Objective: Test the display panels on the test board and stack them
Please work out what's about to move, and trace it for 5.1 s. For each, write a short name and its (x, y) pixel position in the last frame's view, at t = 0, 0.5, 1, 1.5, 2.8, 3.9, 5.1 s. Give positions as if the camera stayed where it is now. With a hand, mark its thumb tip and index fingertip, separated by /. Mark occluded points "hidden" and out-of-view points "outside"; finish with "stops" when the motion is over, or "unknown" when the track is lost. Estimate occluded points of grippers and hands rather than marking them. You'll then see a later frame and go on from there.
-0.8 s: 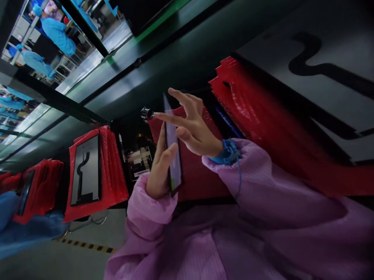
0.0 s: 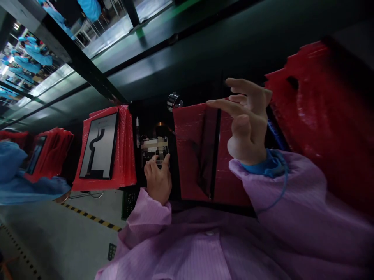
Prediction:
display panel with black ribbon cable: (210, 152) (211, 150) (234, 134) (216, 137) (213, 134) (215, 136) hidden
red bubble wrap sheet: (207, 154) (207, 154) (207, 154) (207, 154) (207, 154) (215, 144) hidden
orange flex test cable: (164, 127) (164, 127) (164, 127) (164, 127) (158, 130) (152, 117) (152, 117)
left hand: (164, 167)/(168, 154) (169, 166)/(166, 153) (184, 179)/(183, 159) (175, 175)/(181, 161) (177, 141)/(177, 145) (203, 177)/(190, 148) unknown
right hand: (241, 120)/(204, 107) (249, 119)/(209, 107) (263, 117)/(267, 109) (241, 118)/(234, 117) (179, 143)/(179, 146) (251, 75)/(250, 79) (216, 108)/(213, 105)

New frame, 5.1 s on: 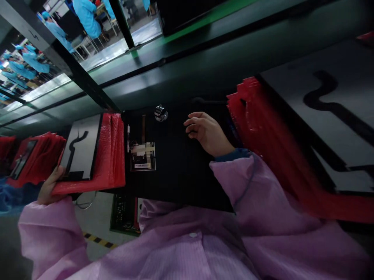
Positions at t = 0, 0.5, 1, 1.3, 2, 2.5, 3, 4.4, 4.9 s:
display panel with black ribbon cable: (330, 101) (330, 101) (330, 101) (330, 101) (330, 101) (330, 101) (330, 101) (310, 124) (192, 144)
red bubble wrap sheet: outside outside outside outside outside outside outside (339, 151) (197, 180)
right hand: (192, 119)/(191, 117) (175, 124)/(175, 119) (196, 153)/(188, 148) (369, 167)/outside (155, 121)/(153, 104) (158, 118)/(157, 108) (171, 146)/(168, 130) (257, 184)/(246, 183) (238, 183)/(230, 165)

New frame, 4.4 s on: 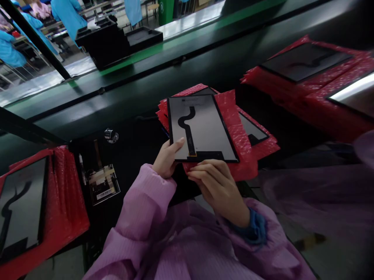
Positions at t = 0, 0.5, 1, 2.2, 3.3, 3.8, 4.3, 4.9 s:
display panel with black ribbon cable: (200, 128) (145, 160) (147, 167) (153, 162) (149, 167) stops
red bubble wrap sheet: (216, 140) (158, 190) (155, 196) (155, 171) (152, 170) stops
blue marker pen: hidden hidden hidden hidden (172, 148) (184, 196) (201, 184) (175, 187)
blue pen cap: hidden hidden hidden hidden hidden (166, 214) (138, 210) (141, 189)
left hand: (188, 136)/(187, 142) (138, 177)/(133, 170) (124, 184)/(140, 181) (128, 183)/(122, 171) (135, 191)/(134, 177) (171, 216)/(172, 215) (140, 208)/(143, 222) (139, 190)/(144, 199)
right hand: (191, 176)/(185, 178) (181, 180)/(175, 168) (173, 185)/(173, 180) (179, 182)/(180, 176) (176, 152)/(178, 152) (163, 206)/(169, 212) (172, 184)/(177, 185) (157, 183)/(167, 191)

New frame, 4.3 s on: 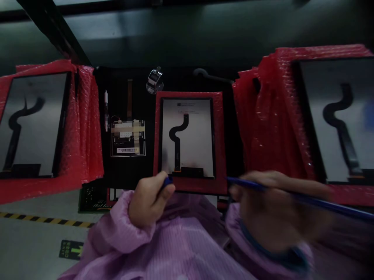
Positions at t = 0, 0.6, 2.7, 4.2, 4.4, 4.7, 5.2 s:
blue marker pen: (298, 198) (218, 174) (357, 233) (269, 82) (219, 109) (224, 117) (224, 117)
blue pen cap: (167, 182) (169, 159) (174, 169) hidden hidden hidden hidden
orange flex test cable: (130, 98) (130, 98) (130, 98) (130, 98) (130, 98) (131, 93) (132, 83)
left hand: (176, 184)/(166, 194) (169, 159)/(167, 170) (173, 171)/(181, 164) (168, 103)/(167, 87) (138, 107)/(126, 88) (131, 110)/(124, 86) (138, 88)/(129, 77)
right hand: (234, 175)/(230, 175) (191, 160)/(200, 173) (348, 211)/(280, 203) (225, 94)/(234, 79) (215, 107)/(231, 95) (173, 135)/(181, 110) (171, 140)/(173, 119)

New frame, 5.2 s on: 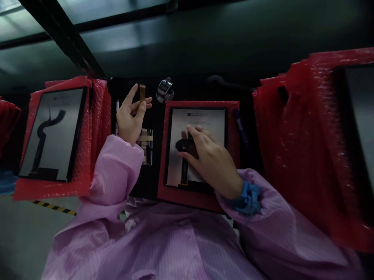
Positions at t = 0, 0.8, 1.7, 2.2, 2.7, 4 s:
orange flex test cable: (142, 93) (164, 120) (170, 134) (171, 135) (172, 136) (145, 134)
left hand: (147, 98)/(140, 86) (166, 120)/(166, 127) (167, 136)/(168, 141) (168, 136)/(167, 142) (169, 136)/(165, 142) (143, 159)/(144, 151)
right hand: (180, 149)/(183, 127) (197, 130)/(178, 140) (176, 140)/(178, 146) (175, 139)/(177, 145) (174, 140)/(175, 146) (200, 128)/(191, 127)

